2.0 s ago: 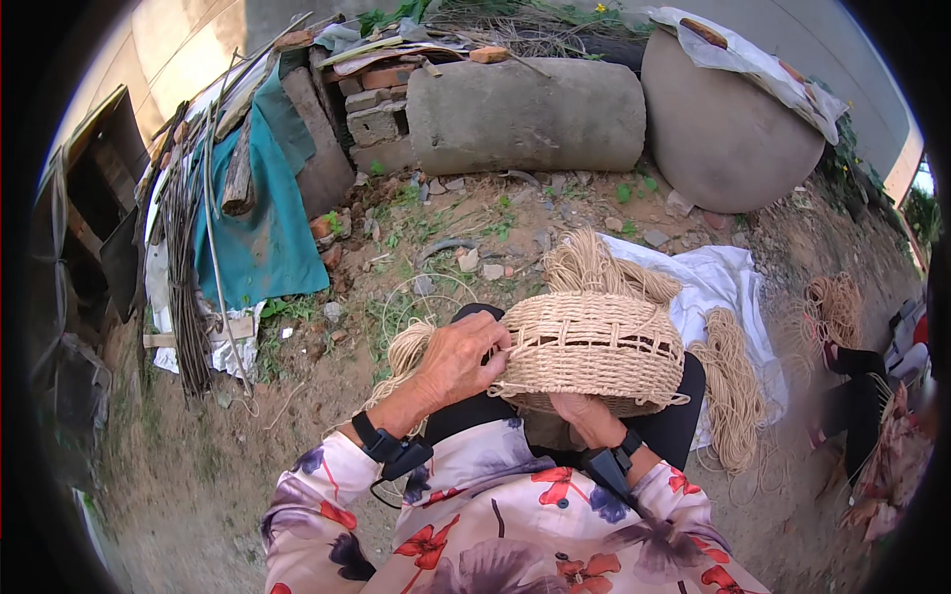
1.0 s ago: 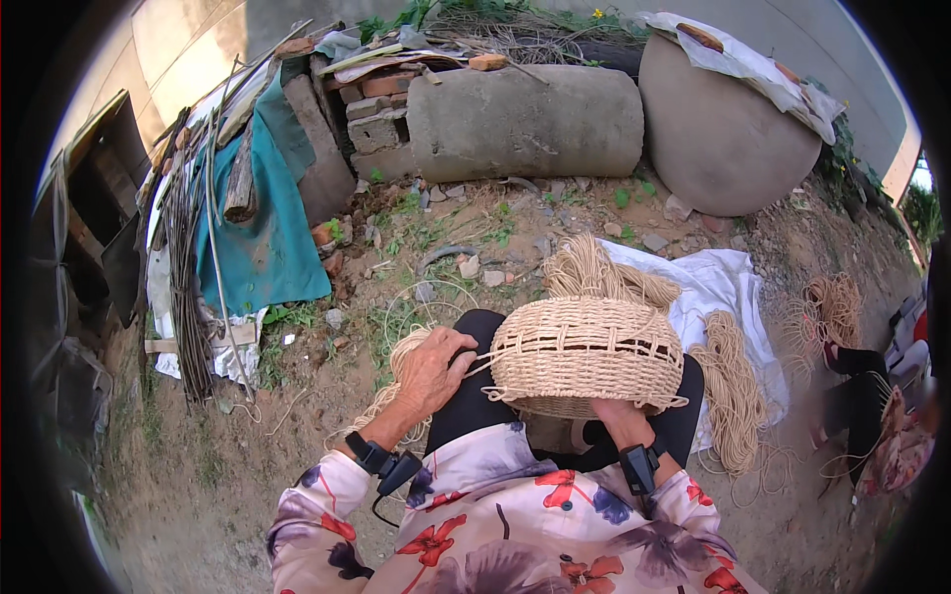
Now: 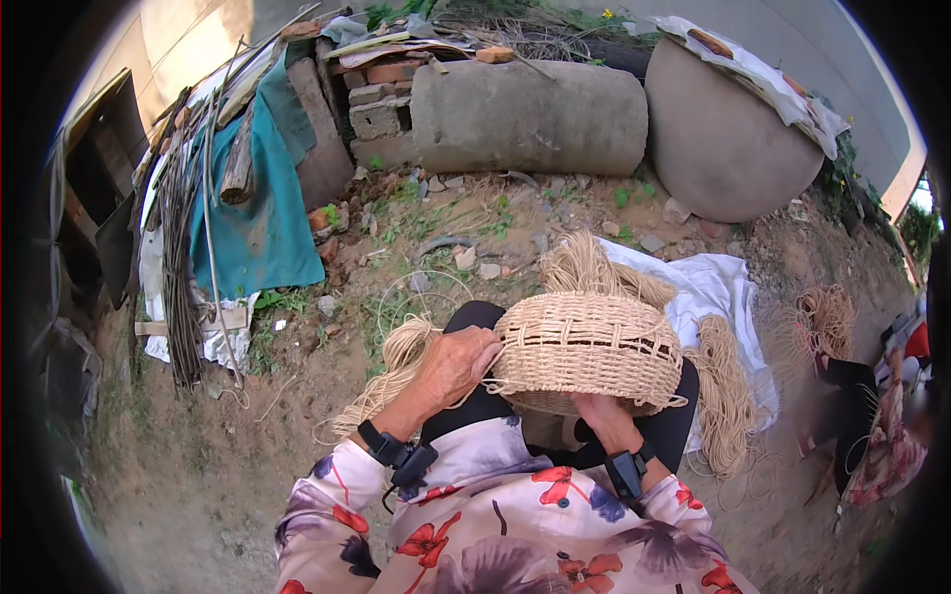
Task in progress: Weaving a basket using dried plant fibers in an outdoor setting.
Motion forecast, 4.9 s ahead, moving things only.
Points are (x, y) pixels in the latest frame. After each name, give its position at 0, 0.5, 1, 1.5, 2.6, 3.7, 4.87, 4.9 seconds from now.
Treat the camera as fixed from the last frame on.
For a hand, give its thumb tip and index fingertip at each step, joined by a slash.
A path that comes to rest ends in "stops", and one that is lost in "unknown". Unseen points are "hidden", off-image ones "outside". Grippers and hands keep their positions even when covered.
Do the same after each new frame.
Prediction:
dried fiber weaving strand: (490, 353) (458, 344) (478, 316) (455, 348) (376, 370) (541, 330) (514, 321) (513, 319)
left hand: (496, 350)/(495, 340) (426, 347)/(424, 332) (572, 357)/(565, 348) (425, 347)/(421, 337) (289, 396)/(287, 401) (524, 350)/(521, 338) (518, 360)/(522, 355) (517, 372)/(519, 368)
right hand: (600, 359)/(577, 349) (558, 384)/(561, 367) (618, 325)/(588, 311) (612, 330)/(580, 315) (584, 342)/(556, 328) (594, 339)/(559, 321) (576, 352)/(569, 329) (577, 354)/(568, 329)

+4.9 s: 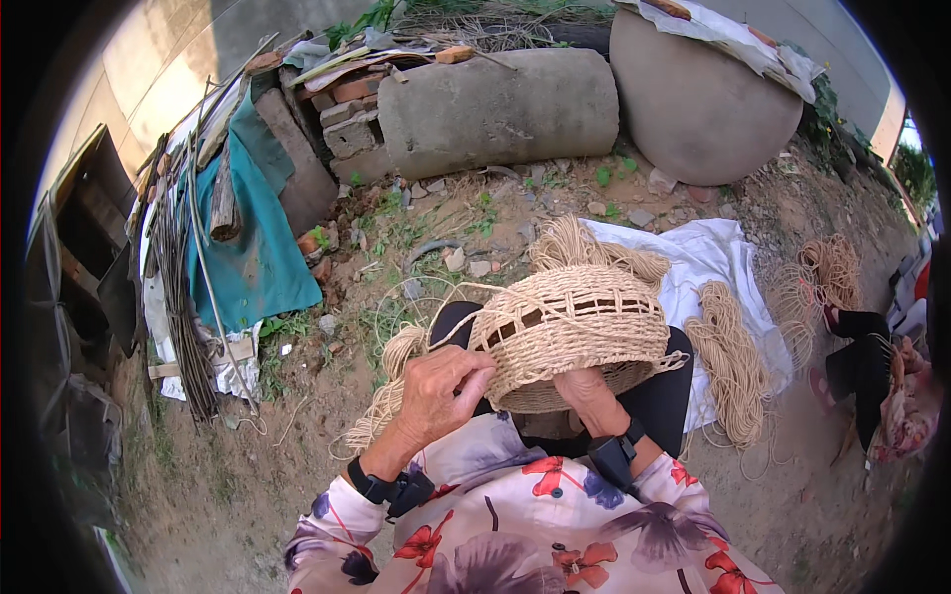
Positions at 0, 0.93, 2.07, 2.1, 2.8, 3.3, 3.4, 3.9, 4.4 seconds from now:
dried fiber weaving strand: (478, 316) (493, 277) (512, 253) (512, 252) (506, 247) (510, 222) (509, 225) (562, 195) (594, 205)
left hand: (490, 368)/(491, 364) (491, 332)/(490, 330) (494, 335)/(479, 335) (495, 334)/(477, 333) (480, 336)/(478, 338) (481, 353)/(482, 352) (482, 353)/(483, 352) (500, 330)/(501, 328) (505, 302)/(498, 295)
right hand: (559, 341)/(549, 317) (542, 341)/(532, 321) (535, 348)/(529, 330) (536, 348)/(530, 330) (534, 356)/(526, 340) (519, 357)/(512, 346) (516, 364)/(513, 353) (535, 336)/(526, 322) (524, 315)/(518, 297)

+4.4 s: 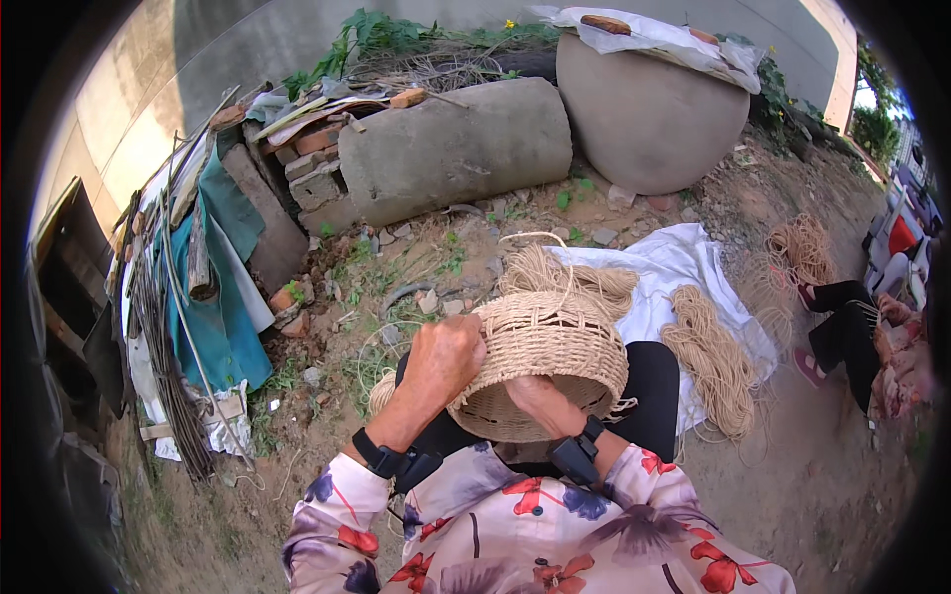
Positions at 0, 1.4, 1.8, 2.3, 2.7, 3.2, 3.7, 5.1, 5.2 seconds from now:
dried fiber weaving strand: (550, 236) (466, 344) (449, 352) (362, 394) (472, 349) (384, 360) (400, 418) (482, 354) (486, 364)
left hand: (477, 339)/(469, 334) (454, 342)/(453, 331) (434, 346)/(442, 359) (273, 405)/(279, 409) (461, 356)/(456, 349) (318, 379)/(314, 383) (260, 465)/(262, 472) (475, 359)/(472, 360) (477, 363)/(474, 360)
right hand: (497, 348)/(491, 332) (581, 341)/(539, 332) (587, 345)/(548, 339) (595, 346)/(558, 338) (590, 346)/(554, 341) (579, 362)/(553, 350) (531, 375)/(518, 373) (518, 358)/(505, 351) (514, 357)/(500, 351)

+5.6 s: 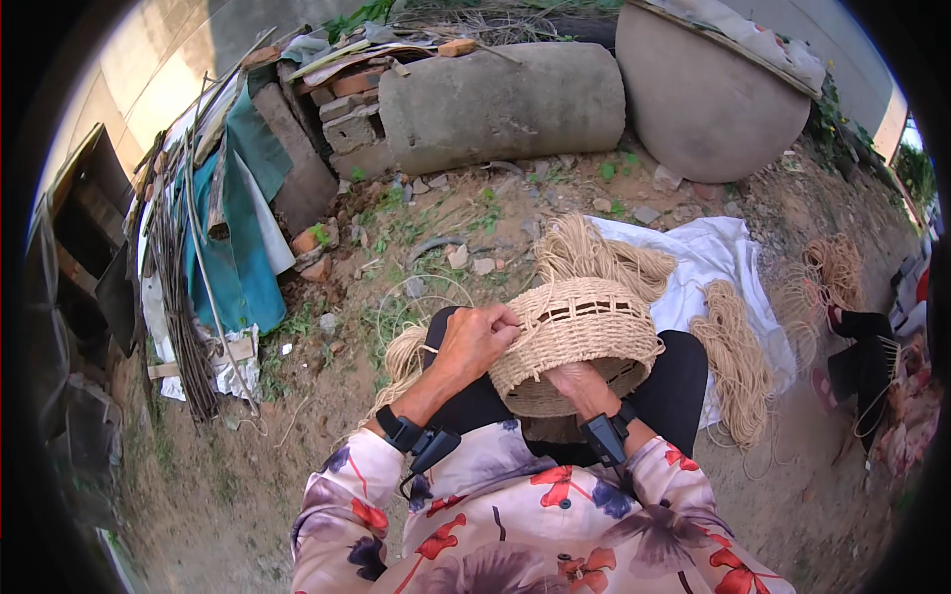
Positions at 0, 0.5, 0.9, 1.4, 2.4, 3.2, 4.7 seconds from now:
dried fiber weaving strand: (520, 334) (495, 345) (494, 364) (506, 383) (502, 385) (500, 386) (448, 350)
left hand: (513, 330)/(511, 323) (482, 327)/(480, 324) (497, 332)/(498, 332) (514, 342)/(514, 336) (494, 349)/(492, 347) (486, 347)/(479, 344) (392, 367)/(386, 352)
right hand: (551, 329)/(536, 319) (555, 325)/(534, 318) (539, 347)/(530, 330) (562, 337)/(536, 326) (539, 360)/(526, 354) (544, 358)/(532, 343) (549, 366)/(538, 347)

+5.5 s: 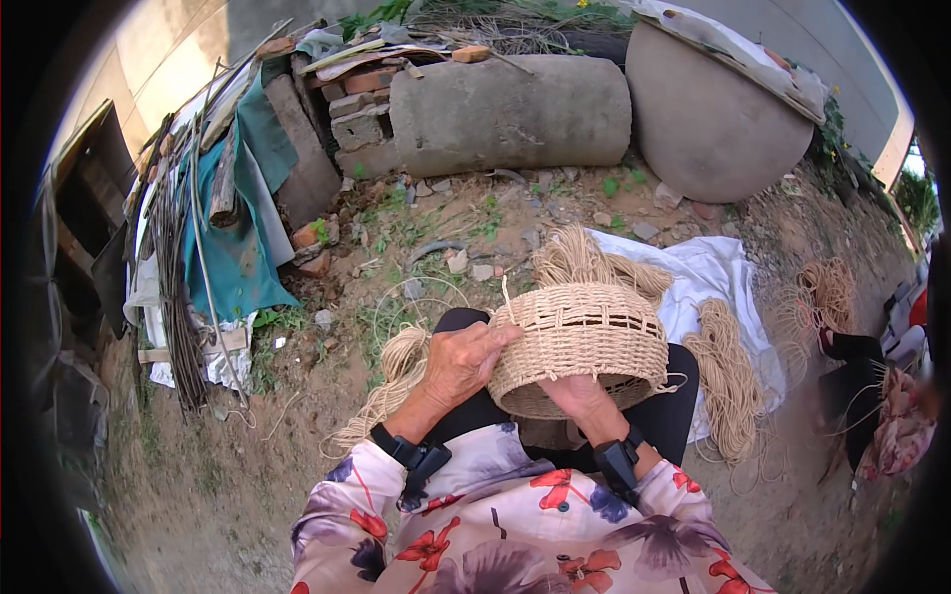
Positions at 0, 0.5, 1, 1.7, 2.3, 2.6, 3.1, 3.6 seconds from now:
dried fiber weaving strand: (513, 325) (519, 319) (509, 320) (497, 318) (514, 319) (515, 326) (510, 347) (512, 341)
left hand: (499, 343)/(518, 333) (511, 341)/(526, 323) (501, 348)/(508, 330) (499, 329)/(495, 327) (506, 326)/(504, 324) (506, 340)/(508, 329) (509, 364)/(508, 344) (507, 334)/(505, 328)
right hand: (574, 333)/(539, 319) (549, 347)/(541, 324) (526, 362)/(523, 336) (529, 359)/(522, 337) (554, 349)/(544, 338) (556, 357)/(544, 348) (542, 358)/(537, 348) (568, 356)/(553, 338)

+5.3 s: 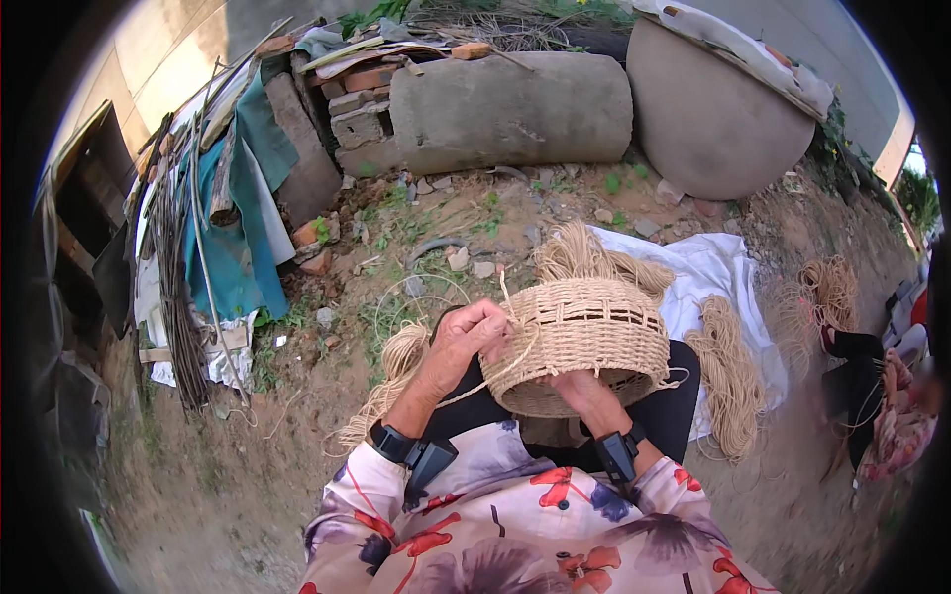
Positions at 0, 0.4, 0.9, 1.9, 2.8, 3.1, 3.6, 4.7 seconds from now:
dried fiber weaving strand: (508, 364) (487, 384) (451, 320) (516, 362) (560, 328) (410, 357) (448, 358) (478, 341)
left hand: (501, 325)/(500, 338) (490, 356)/(478, 365) (438, 328)/(430, 316) (487, 341)/(489, 325) (494, 340)/(489, 334) (323, 377)/(321, 384) (396, 358)/(396, 348) (480, 347)/(472, 352)
right hand: (571, 344)/(553, 341) (561, 374)/(551, 364) (557, 364)/(550, 354) (566, 416)/(545, 412) (654, 292)/(643, 319) (713, 309)/(696, 322) (599, 337)/(584, 319) (664, 333)/(652, 325)

